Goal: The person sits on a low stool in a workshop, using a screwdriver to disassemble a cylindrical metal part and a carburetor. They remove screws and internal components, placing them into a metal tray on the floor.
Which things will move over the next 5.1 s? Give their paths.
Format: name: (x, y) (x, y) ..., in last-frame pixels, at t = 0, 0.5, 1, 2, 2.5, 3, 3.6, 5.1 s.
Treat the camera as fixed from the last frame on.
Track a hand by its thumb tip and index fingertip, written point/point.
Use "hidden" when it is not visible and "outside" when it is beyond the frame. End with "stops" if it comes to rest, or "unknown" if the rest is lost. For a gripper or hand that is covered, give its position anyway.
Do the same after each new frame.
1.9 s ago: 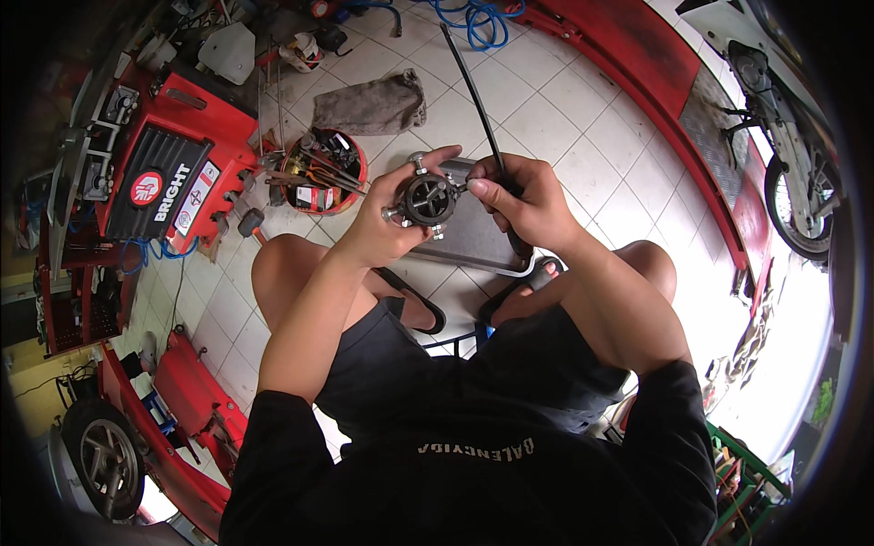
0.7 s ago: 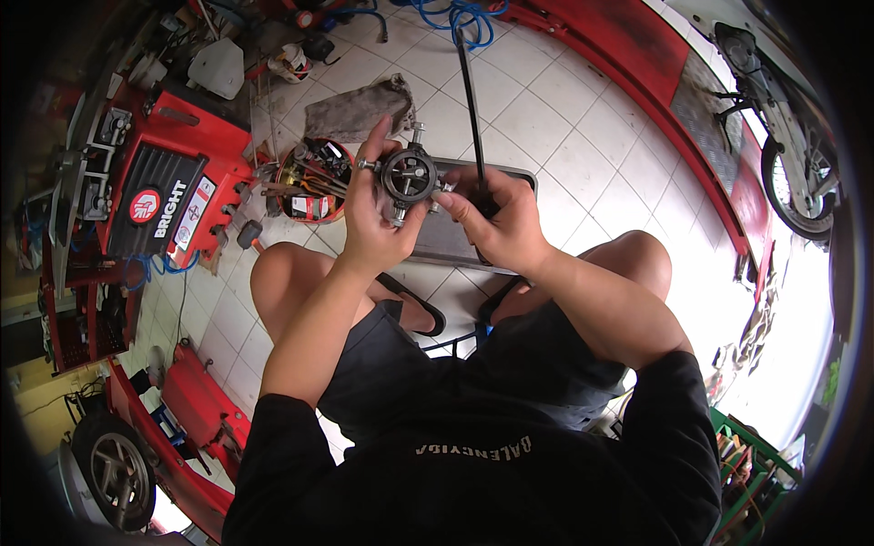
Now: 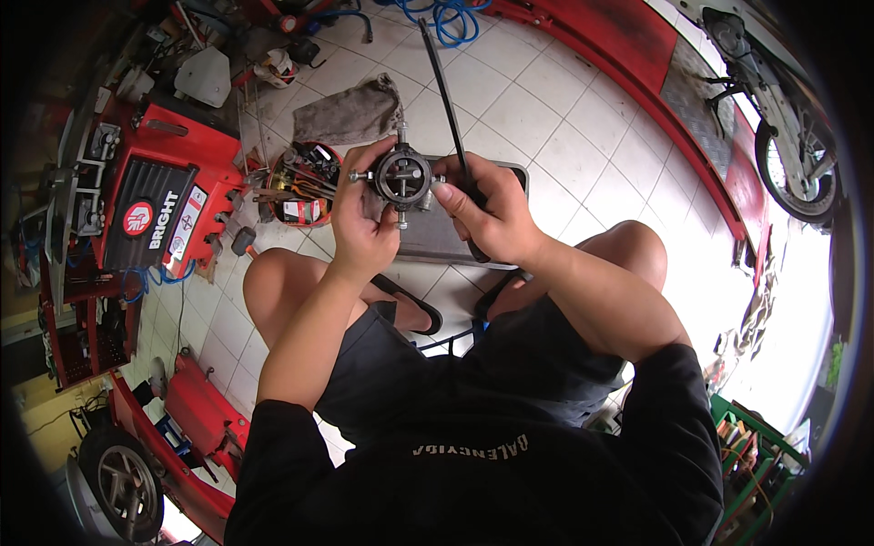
long screwdriver with red handle: (457, 139) (469, 137) (473, 145) (479, 144) (478, 145) (473, 142) (406, 172) (412, 217)
metal ring puller tool with bolts: (402, 177) (403, 176) (403, 199) (405, 199) (404, 201) (401, 195) (354, 158) (325, 150)
left hand: (397, 199)/(392, 143) (404, 193)/(387, 141) (374, 200)/(386, 157) (378, 194)/(391, 159) (378, 196)/(390, 160) (374, 196)/(385, 153) (337, 148)/(342, 137) (312, 159)/(312, 149)
right hand: (435, 195)/(436, 182) (438, 192)/(439, 180) (440, 208)/(442, 191) (443, 207)/(446, 192) (443, 208)/(446, 192) (440, 201)/(440, 184) (441, 200)/(433, 188) (430, 244)/(430, 242)

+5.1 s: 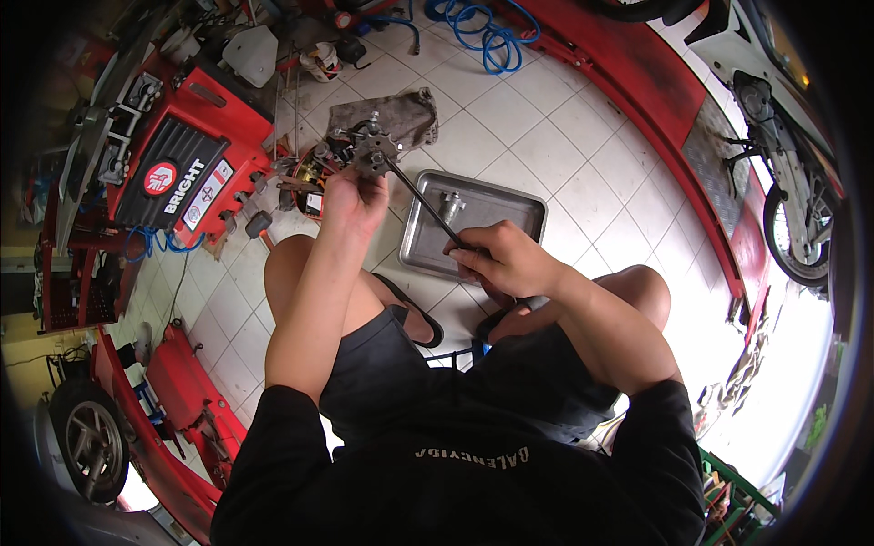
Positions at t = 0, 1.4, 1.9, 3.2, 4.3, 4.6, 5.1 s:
long screwdriver with red handle: (447, 229) (460, 236) (496, 242) (508, 167) (479, 178) (520, 122) (528, 135)
metal ring puller tool with bolts: (369, 150) (366, 132) (358, 146) (310, 163) (328, 176) stops
left hand: (354, 157)/(357, 147) (341, 135)/(344, 122) (335, 153)/(333, 143) (313, 165)/(310, 166) (336, 175)/(324, 180) (381, 180)/(365, 159) (461, 226)/(432, 215)
right hand: (460, 258)/(458, 256) (475, 263)/(478, 259) (505, 258)/(510, 255) (543, 201)/(540, 192) (520, 200)/(505, 178) (532, 148)/(529, 120) (543, 157)/(541, 126)

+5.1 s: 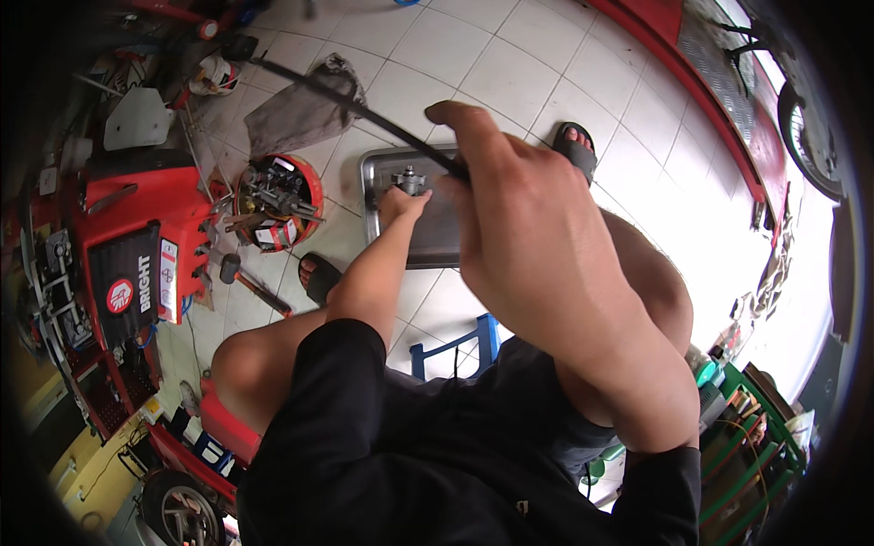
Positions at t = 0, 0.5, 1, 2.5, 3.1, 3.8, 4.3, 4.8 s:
long screwdriver with red handle: (437, 157) (470, 118) (632, 56) (353, 186) (319, 244) (326, 249) (325, 256) (338, 280)
cylindrical metal motor part: (408, 184) (393, 166) (306, 228) (195, 229) (203, 226) (204, 224) (207, 217) (181, 235)
left hand: (428, 195)/(394, 192) (406, 165)/(399, 159) (183, 154)/(299, 100) (164, 185)/(227, 152) (182, 169)/(222, 159) (183, 164)/(223, 153) (185, 161)/(225, 152) (162, 181)/(200, 162)
right hand: (474, 188)/(457, 129) (504, 157)/(491, 105) (632, 103)/(621, 61) (377, 213)/(347, 223) (361, 297)/(336, 280) (378, 306)/(365, 299) (380, 315)/(371, 307) (390, 326)/(362, 317)

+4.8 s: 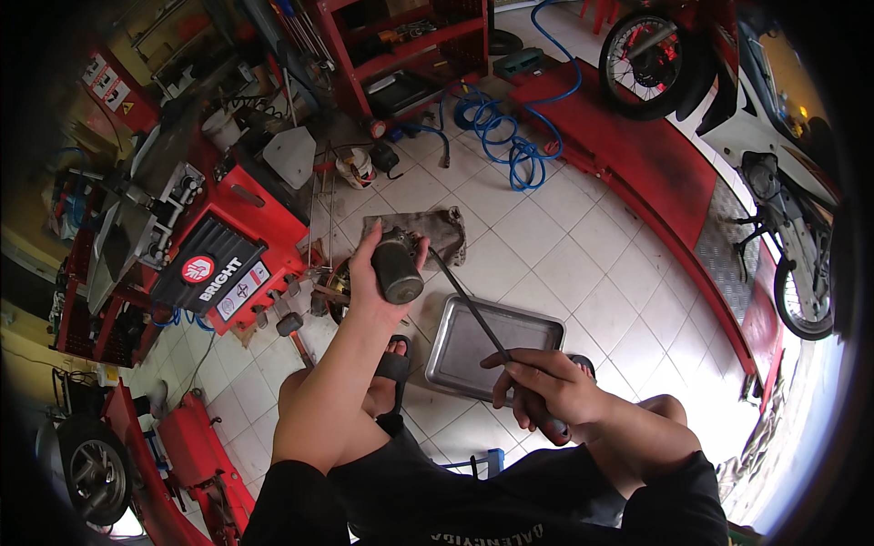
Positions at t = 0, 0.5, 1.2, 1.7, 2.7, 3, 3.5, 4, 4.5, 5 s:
long screwdriver with red handle: (492, 337) (484, 341) (487, 335) (485, 334) (504, 323) (496, 339) (493, 343) (493, 344) (489, 364) (491, 369)
cylindrical metal motor part: (397, 268) (407, 278) (413, 279) (417, 279) (427, 285) (432, 284) (439, 294) (446, 298) (461, 314) (461, 315)
left hand: (374, 226)/(400, 234) (385, 231)/(413, 240) (395, 231)/(422, 245) (402, 232)/(423, 242) (421, 242)/(424, 247) (422, 244)/(429, 247) (434, 252)/(441, 253) (446, 253)/(451, 251) (470, 273)/(477, 272) (469, 275)/(478, 280)
right hand: (516, 365)/(489, 366) (506, 365)/(481, 367) (508, 362)/(484, 362) (507, 363)/(484, 361) (520, 352)/(519, 335) (502, 357)/(488, 362) (494, 356)/(489, 375) (497, 357)/(486, 366) (479, 398)/(479, 396) (483, 398)/(476, 393)

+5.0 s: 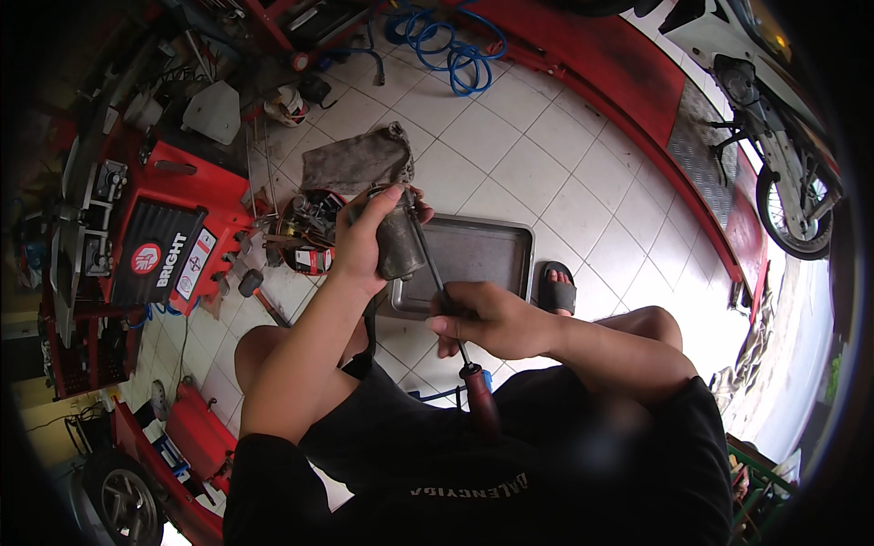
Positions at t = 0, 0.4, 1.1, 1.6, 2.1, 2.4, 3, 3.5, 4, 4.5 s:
long screwdriver with red handle: (442, 293) (446, 300) (445, 303) (447, 302) (451, 304) (448, 315) (447, 312) (455, 303) (459, 301) (441, 298)
cylindrical metal motor part: (396, 236) (399, 239) (401, 242) (400, 242) (401, 242) (409, 249) (408, 243) (407, 238) (411, 237) (394, 233)
left hand: (396, 188)/(410, 192) (394, 190)/(411, 194) (396, 193)/(416, 198) (396, 194)/(416, 198) (398, 193)/(417, 198) (410, 201)/(424, 207) (410, 197)/(421, 201) (410, 193)/(419, 196) (410, 190)/(416, 195) (391, 183)/(399, 186)
right hand: (437, 329)/(431, 323) (443, 335)/(435, 320) (434, 333)/(430, 322) (435, 334)/(432, 324) (433, 343)/(448, 329) (445, 342)/(436, 334) (440, 331)/(436, 333) (442, 336)/(443, 323) (442, 325)/(439, 314) (445, 319)/(422, 301)

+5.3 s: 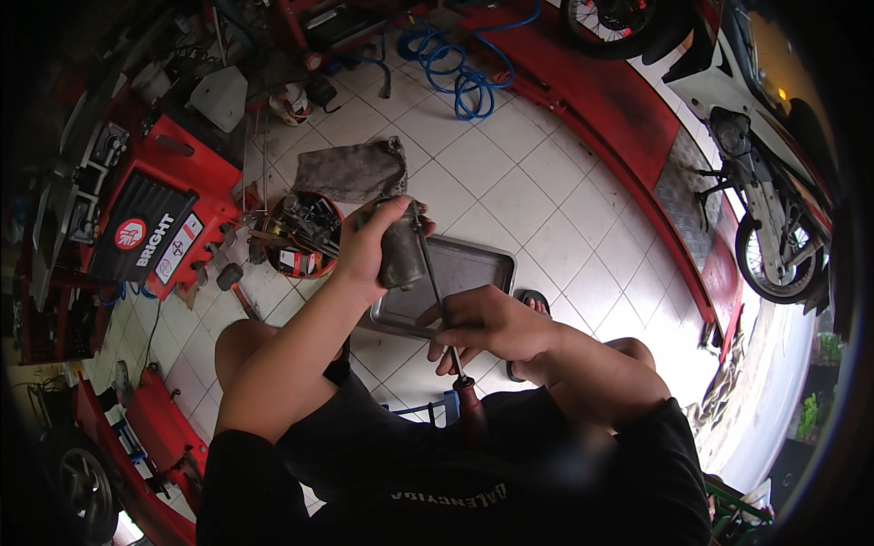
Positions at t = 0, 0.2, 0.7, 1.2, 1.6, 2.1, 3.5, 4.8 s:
left hand: (402, 199)/(412, 205) (398, 201)/(408, 207) (384, 195)/(402, 203) (380, 191)/(392, 193) (379, 190)/(394, 196) (386, 192)/(398, 197) (401, 201)/(405, 202) (392, 197)/(405, 202)
right hand: (440, 338)/(423, 328) (436, 348)/(436, 338) (435, 340)/(439, 335) (433, 335)/(436, 328) (436, 329)/(437, 322) (437, 331)/(439, 326) (432, 326)/(425, 325) (433, 340)/(439, 331)

